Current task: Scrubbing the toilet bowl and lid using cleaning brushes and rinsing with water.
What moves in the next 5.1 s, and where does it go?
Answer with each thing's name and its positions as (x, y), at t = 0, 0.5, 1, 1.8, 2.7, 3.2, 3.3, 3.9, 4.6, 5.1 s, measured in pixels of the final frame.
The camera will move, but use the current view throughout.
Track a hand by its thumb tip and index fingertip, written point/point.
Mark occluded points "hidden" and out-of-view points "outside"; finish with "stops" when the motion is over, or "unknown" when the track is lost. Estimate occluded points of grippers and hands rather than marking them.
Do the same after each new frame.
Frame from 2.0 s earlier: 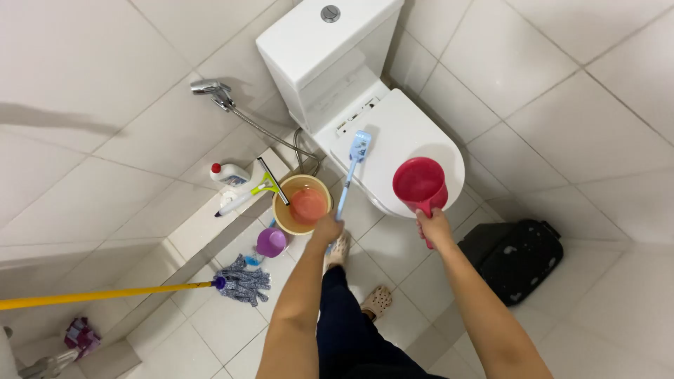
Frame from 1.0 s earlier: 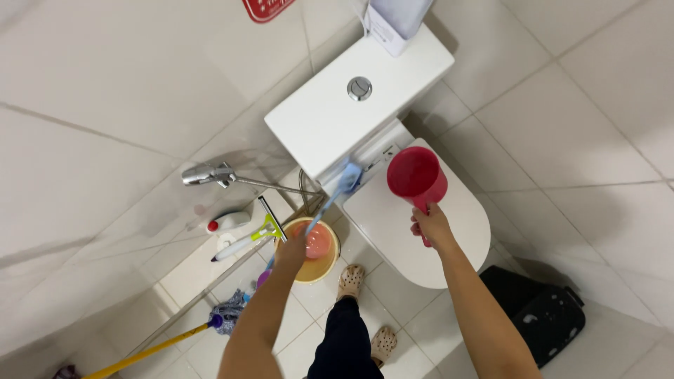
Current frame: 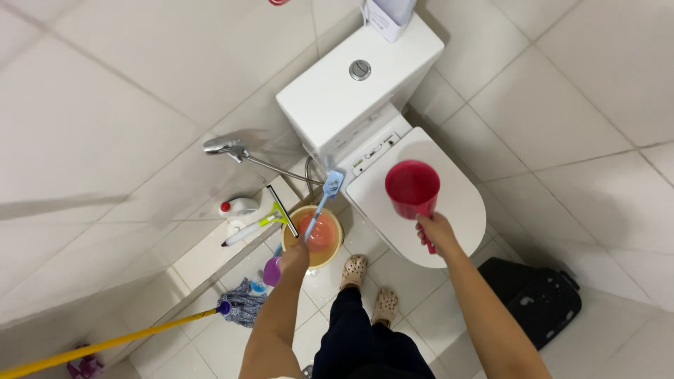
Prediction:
light blue toilet brush: (317, 214) (338, 211) (295, 220) (305, 151) (383, 95) (414, 88) (426, 90) (363, 118) (320, 225) (360, 174)
red plastic water dipper: (414, 192) (410, 215) (416, 219) (433, 93) (464, 58) (504, 31) (503, 22) (474, 40) (419, 209) (431, 215)
left hand: (306, 245)/(302, 233) (322, 260)/(315, 246) (284, 265)/(275, 242) (285, 183)/(291, 169) (367, 116)/(364, 105) (400, 112)/(395, 102) (412, 114)/(408, 99) (356, 157)/(350, 141) (297, 266)/(292, 251) (336, 234)/(334, 206)
right hand: (418, 215)/(419, 220) (412, 235)/(411, 239) (420, 244)/(421, 245) (420, 127)/(424, 140) (470, 70)/(471, 79) (499, 61)/(502, 72) (495, 54)/(499, 67) (474, 59)/(475, 63) (416, 223)/(418, 225) (434, 241)/(435, 241)

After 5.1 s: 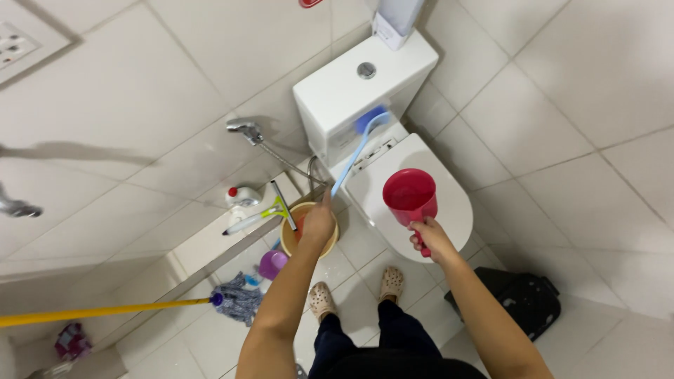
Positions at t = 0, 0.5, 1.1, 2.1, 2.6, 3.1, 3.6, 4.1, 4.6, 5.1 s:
light blue toilet brush: (353, 159) (377, 143) (381, 148) (347, 167) (346, 199) (359, 188) (358, 198) (354, 201) (349, 196) (380, 182)
red plastic water dipper: (412, 200) (450, 181) (441, 181) (416, 183) (394, 165) (403, 105) (401, 108) (431, 156) (433, 191) (442, 192)
left hand: (326, 211)/(327, 186) (352, 188)/(351, 170) (373, 172)/(371, 156) (319, 205)/(324, 187) (350, 236)/(348, 225) (369, 214)/(369, 206) (365, 207)/(365, 202) (362, 226)/(369, 224) (340, 220)/(339, 215) (369, 203)/(367, 199)
right hand: (413, 223)/(413, 224) (449, 207)/(451, 208) (443, 208)/(444, 210) (413, 208)/(413, 202) (399, 195)/(404, 192) (407, 148)/(409, 138) (401, 151)/(407, 141) (436, 184)/(435, 181) (441, 215)/(439, 214) (448, 218)/(441, 218)

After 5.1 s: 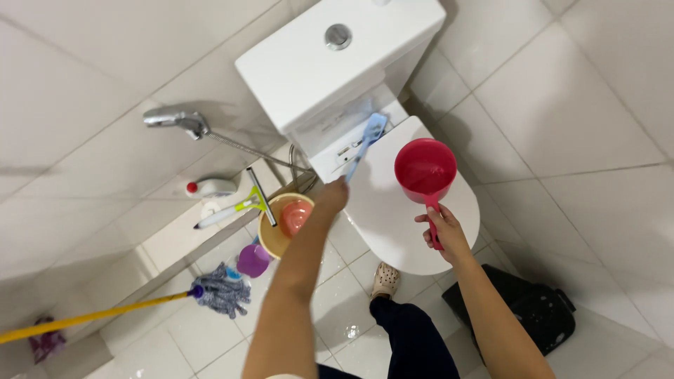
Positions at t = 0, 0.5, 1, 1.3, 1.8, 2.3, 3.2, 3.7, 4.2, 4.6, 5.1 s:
light blue toilet brush: (357, 158) (323, 166) (377, 180) (379, 155) (349, 183) (383, 200) (405, 153) (380, 160) (367, 193) (343, 175) (390, 225)
red plastic water dipper: (425, 175) (432, 178) (429, 194) (442, 205) (443, 201) (446, 174) (463, 199) (461, 217) (433, 247) (430, 244) (456, 256)
left hand: (345, 184)/(344, 178) (307, 193)/(306, 186) (355, 198)/(351, 196) (363, 179)/(358, 182) (335, 221)/(330, 210) (364, 211)/(358, 215) (390, 172)/(390, 165) (372, 192)/(367, 180) (353, 222)/(350, 208) (344, 197)/(348, 199) (386, 241)/(393, 242)
right hand: (431, 206)/(425, 204) (437, 208)/(431, 207) (426, 223)/(422, 220) (439, 232)/(434, 229) (436, 229)/(434, 223) (422, 208)/(430, 192) (437, 225)/(442, 215) (439, 233)/(440, 232) (413, 268)/(416, 263) (412, 266)/(413, 264) (438, 274)/(437, 272)

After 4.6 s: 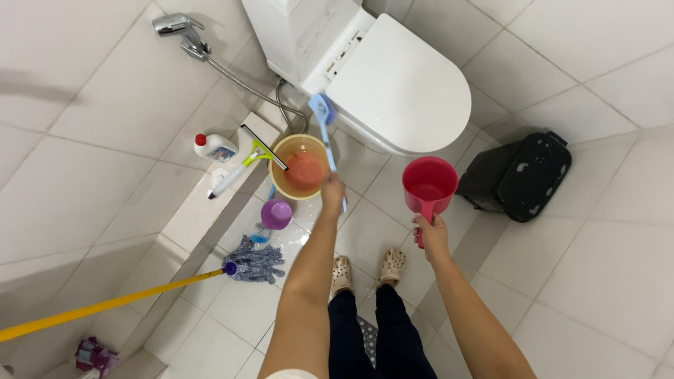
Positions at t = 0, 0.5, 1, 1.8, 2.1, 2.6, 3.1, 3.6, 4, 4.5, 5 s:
light blue toilet brush: (329, 151) (389, 189) (404, 176) (424, 163) (455, 133) (383, 80) (362, 113) (324, 116) (323, 107) (273, 146) (271, 145)
red plastic water dipper: (430, 188) (460, 195) (491, 189) (515, 189) (524, 184) (486, 140) (469, 153) (466, 161) (472, 154) (463, 120) outside
white toilet lid: (400, 85) (400, 85) (400, 85) (400, 85) (400, 85) (400, 85) (400, 85) (392, 84) (383, 105) (363, 98) (312, 57)
left hand: (335, 172)/(341, 173) (390, 205)/(396, 205) (408, 191)/(415, 197) (406, 177)/(408, 172) (442, 157)/(439, 149) (383, 105)/(379, 110) (359, 147)/(353, 140) (328, 147)/(321, 139) (323, 128)/(319, 125) (287, 185)/(284, 181) (290, 190)/(285, 181)
right hand: (419, 215)/(420, 214) (447, 218)/(447, 217) (479, 212)/(477, 212) (503, 212)/(502, 211) (509, 209)/(508, 209) (473, 168)/(473, 168) (431, 179)/(437, 174) (423, 168)/(428, 166) (430, 169)/(433, 166) (416, 138)/(418, 128) (339, 27)/(343, 22)

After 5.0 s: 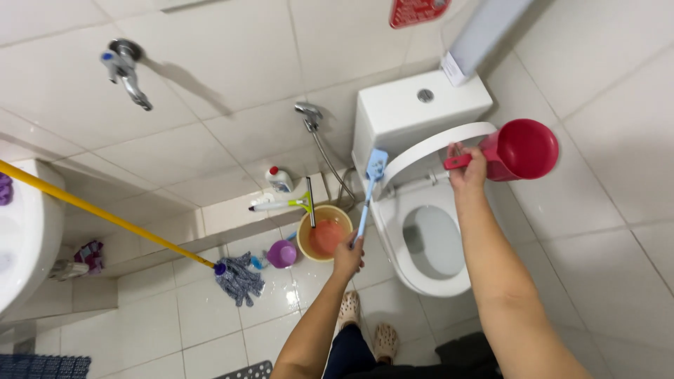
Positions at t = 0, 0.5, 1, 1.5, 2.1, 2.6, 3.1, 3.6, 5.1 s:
light blue toilet brush: (368, 198) (353, 215) (329, 243) (249, 310) (208, 284) (238, 221) (242, 197) (241, 188) (130, 211)
red plastic water dipper: (517, 152) (510, 113) (430, 235) (330, 261) (276, 287) (279, 239) (280, 226) (259, 207) (18, 272)
left hand: (361, 238)/(359, 229) (352, 262)/(349, 253) (339, 293)/(321, 276) (258, 355)/(242, 340) (194, 305)/(193, 297) (232, 222)/(231, 219) (231, 189)/(227, 182) (231, 185)/(222, 177) outside/(1, 297)
right hand: (468, 150)/(472, 148) (452, 143)/(460, 136) (419, 265)/(417, 258) (332, 286)/(338, 286) (270, 314)/(276, 312) (271, 263)/(275, 261) (269, 246)/(274, 246) (251, 231)/(256, 230) outside

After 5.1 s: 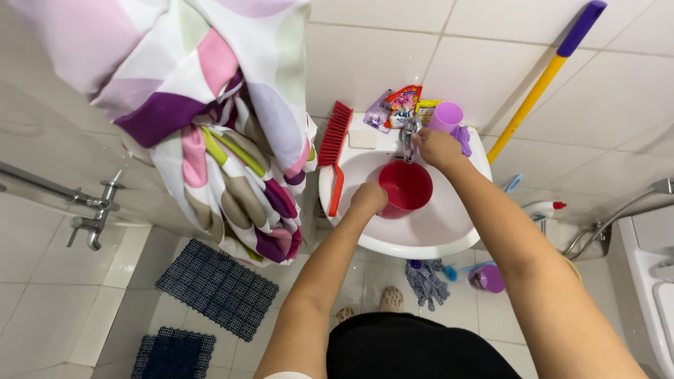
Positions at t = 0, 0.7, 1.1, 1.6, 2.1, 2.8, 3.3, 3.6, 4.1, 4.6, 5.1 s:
red plastic water dipper: (403, 188) (387, 186) (387, 186) (387, 186) (403, 183) stops
chrome sink faucet lever: (413, 126) (416, 111) stops
left hand: (381, 192)/(379, 201) (404, 163)/(407, 176) (392, 163)/(391, 165) (398, 165)/(401, 164) (383, 170)/(387, 158) (383, 171)/(384, 155) stops
right hand: (413, 141)/(417, 140) (400, 175)/(406, 180) (391, 161)/(382, 161) (404, 165)/(401, 165) (429, 181)/(432, 175) (424, 190)/(434, 185) stops

